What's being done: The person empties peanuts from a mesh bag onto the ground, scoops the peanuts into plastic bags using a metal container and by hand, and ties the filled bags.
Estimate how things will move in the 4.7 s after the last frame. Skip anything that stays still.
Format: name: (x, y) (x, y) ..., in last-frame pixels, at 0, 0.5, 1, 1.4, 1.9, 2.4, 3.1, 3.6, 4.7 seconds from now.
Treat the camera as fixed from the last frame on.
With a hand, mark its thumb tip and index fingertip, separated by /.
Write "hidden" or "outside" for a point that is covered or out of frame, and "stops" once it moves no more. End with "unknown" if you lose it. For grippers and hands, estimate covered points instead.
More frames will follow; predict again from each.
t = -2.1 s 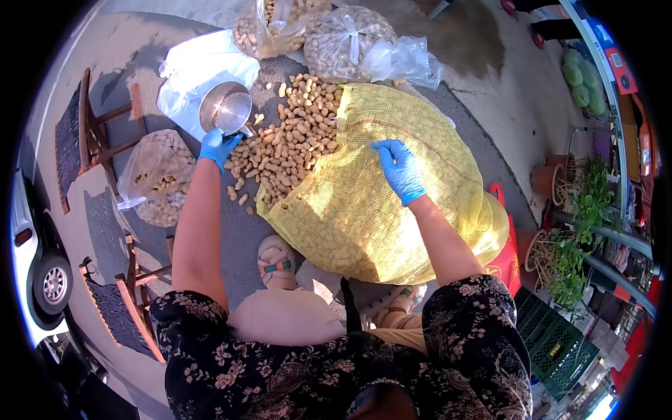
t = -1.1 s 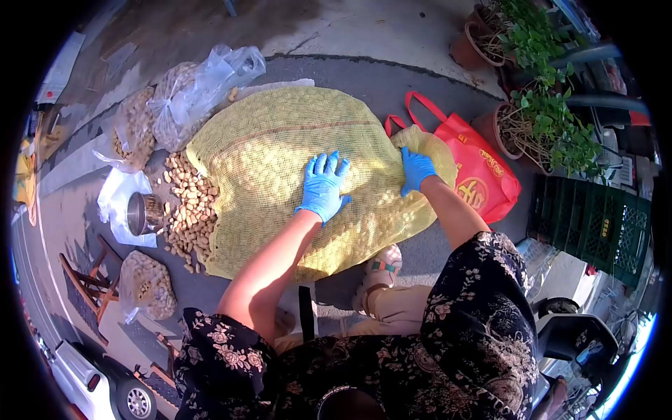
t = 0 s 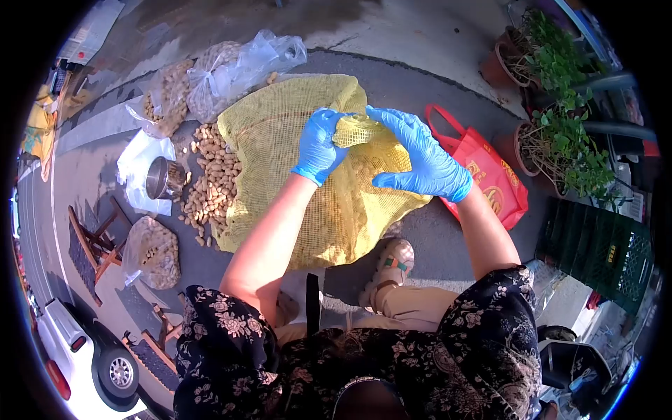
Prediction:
yellow mesh sack: (320, 168) (324, 167) (318, 160) (380, 102) (318, 162) (296, 173) (326, 162) (298, 169) (290, 162)
metal cup with handle: (166, 178) (166, 178) (166, 178) (166, 178) (166, 178) (166, 178) (166, 178) (166, 178) (189, 185)
left hand: (354, 134)/(348, 116) (309, 111)/(308, 104) (327, 114)/(308, 94) unknown
right hand: (380, 177)/(378, 117) (428, 153)/(419, 161) (398, 175)/(400, 156) (492, 168)/(454, 139) (416, 101)/(395, 95) (378, 136)/(379, 117) (295, 170)/(295, 164) (223, 201)/(210, 184) (185, 208)/(202, 197)

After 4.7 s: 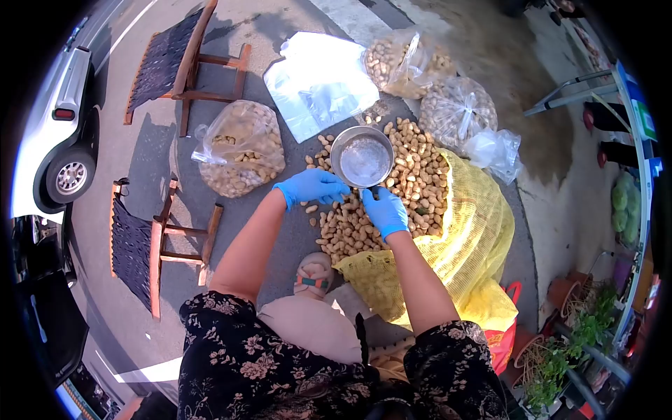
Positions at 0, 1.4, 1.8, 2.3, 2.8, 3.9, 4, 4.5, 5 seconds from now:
metal cup with handle: (362, 157) (356, 147) (355, 130) (352, 106) stops
clear plastic bag: hidden (332, 88) (375, 96) (394, 149) (401, 158) (299, 164) (302, 172) (296, 171) (323, 199)
stack of white plastic bags: (318, 82) (326, 72) (328, 73) (340, 71) (326, 81) stops
left hand: (342, 185)/(346, 190) (303, 70)/(306, 65) (350, 144)/(341, 132) (335, 60)/(338, 59) (375, 224)/(400, 177) (275, 197)/(287, 194) (274, 202)/(285, 205) (316, 194)/(313, 195) (261, 223)/(255, 227)
right hand: (363, 189)/(377, 194) (381, 178)/(382, 181) (390, 111)/(380, 116) (392, 213)/(388, 210) (389, 216)/(392, 221) (334, 166)/(327, 170) (337, 176)/(333, 181) (323, 201)/(330, 201) (374, 173)/(374, 180)

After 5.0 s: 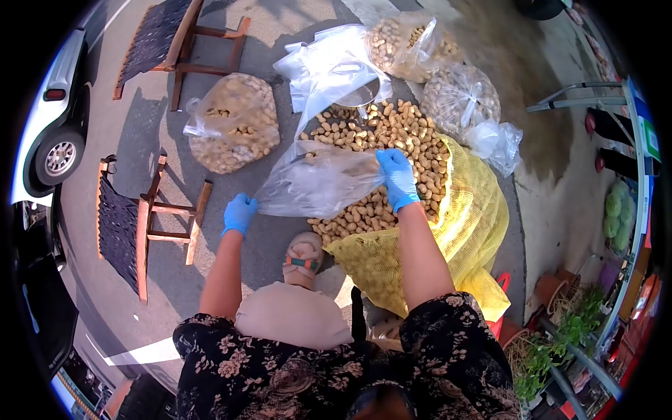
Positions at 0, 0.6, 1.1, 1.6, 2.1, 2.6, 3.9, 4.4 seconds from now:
metal cup with handle: (356, 91) (356, 91) (356, 91) (356, 91) (351, 88) (418, 107) (414, 205) (428, 194)
clear plastic bag: (318, 178) (310, 180) (290, 181) (291, 181) (293, 155) (325, 172) (371, 104) (358, 128)
left hand: (252, 200)/(245, 205) (306, 213)/(313, 205) (271, 193)/(276, 200) (240, 187)/(237, 190) (249, 165)/(247, 170) (325, 211)/(328, 209) (326, 125)/(327, 122) (325, 134)/(318, 139)
right hand: (373, 155)/(373, 161) (300, 127)/(312, 131) (329, 145)/(342, 139) (338, 160)/(346, 150) (345, 105)/(349, 113) (449, 126)/(455, 96) (433, 210)/(432, 200) (451, 209)/(441, 200)

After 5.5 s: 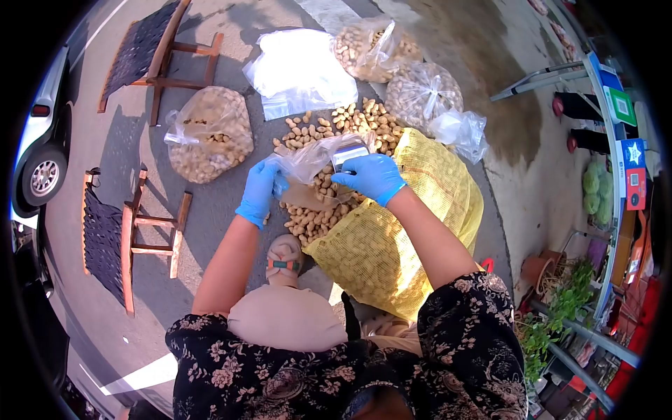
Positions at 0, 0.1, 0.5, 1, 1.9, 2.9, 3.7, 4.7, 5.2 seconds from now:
metal cup with handle: (350, 156) (350, 152) (358, 143) (400, 147) (396, 142) (370, 126) (377, 125) (359, 165) (368, 163)
clear plastic bag: (313, 171) (311, 171) (304, 173) (308, 165) (304, 156) (288, 112) stops
left hand: (276, 163)/(286, 164) (272, 163)/(280, 165) (270, 160)/(276, 157) (325, 205)/(318, 197) (280, 149)/(283, 148) (201, 102)/(208, 82) (295, 194)/(283, 191) (339, 212)/(303, 185) (341, 212)/(312, 190)
right hand: (337, 179)/(349, 175) (325, 170)/(340, 168) (311, 166)/(329, 161) (418, 148)/(415, 162) (418, 156)/(411, 167) (368, 88)/(364, 78) (382, 145)/(375, 154) (382, 187)/(393, 162) (390, 192)/(399, 164)

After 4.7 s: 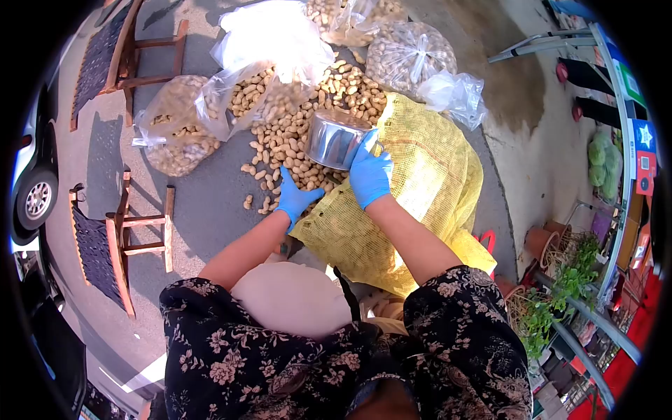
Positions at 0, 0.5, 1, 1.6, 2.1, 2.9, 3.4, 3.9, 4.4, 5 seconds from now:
metal cup with handle: (338, 140) (348, 137) (347, 151) (336, 170) (342, 142) (247, 75) (300, 55) (266, 60) (370, 116) (329, 133)
clear plastic bag: (252, 97) (252, 97) (252, 97) (252, 97) (252, 97) (241, 102) (251, 90) (238, 102) (261, 113) (261, 113)
left hand: (322, 191)/(283, 165) (323, 192)/(292, 170) (325, 197)/(299, 193) (351, 173)/(335, 148) (214, 133)/(182, 132) (184, 111)/(197, 91) (185, 115)/(199, 92) (182, 115)/(192, 94) (271, 190)/(251, 188) (315, 174)/(269, 158)
right hand: (366, 162)/(376, 134) (375, 167)/(383, 136) (372, 175)/(379, 148) (362, 184)/(372, 175) (356, 160)/(363, 171) (275, 116)/(285, 137) (281, 85)/(293, 85) (290, 82)/(312, 87) (389, 138)/(394, 146) (342, 162)/(342, 160)

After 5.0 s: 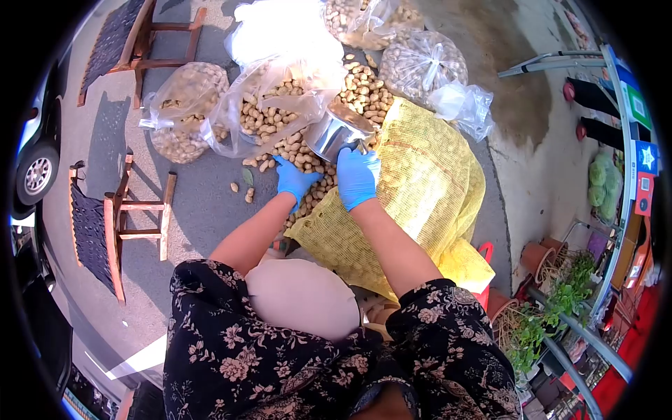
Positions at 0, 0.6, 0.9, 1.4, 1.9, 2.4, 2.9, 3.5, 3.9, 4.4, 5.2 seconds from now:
yellow mesh sack: (404, 205) (404, 205) (404, 205) (404, 205) (404, 205) (404, 205) (404, 205) (395, 213) (389, 206) stops
metal cup with handle: (339, 132) (351, 146) (362, 140) (258, 103) (307, 51) (399, 52) (325, 167) (294, 165) (329, 155) (324, 146) (328, 150)
clear plastic bag: (271, 108) (271, 108) (271, 108) (243, 98) (253, 89) (269, 91) (278, 102) stops
left hand: (321, 172)/(275, 152) (356, 169)/(340, 134) (235, 136)/(207, 123) (195, 109)/(197, 89) (202, 112)/(203, 83) (207, 121)/(205, 95) (321, 194)/(326, 196) (278, 180)/(269, 158) (321, 172)/(292, 139) (324, 170)/(291, 142) (323, 174)/(294, 150)
right hand: (350, 162)/(350, 160) (360, 169)/(370, 178) (384, 159)/(393, 168) (283, 111)/(297, 112) (303, 86)/(311, 83) (408, 74)/(411, 88) (324, 200)/(318, 209) (422, 169)/(423, 173) (466, 139)/(453, 133) (506, 155)/(490, 156) (373, 153)/(377, 138)

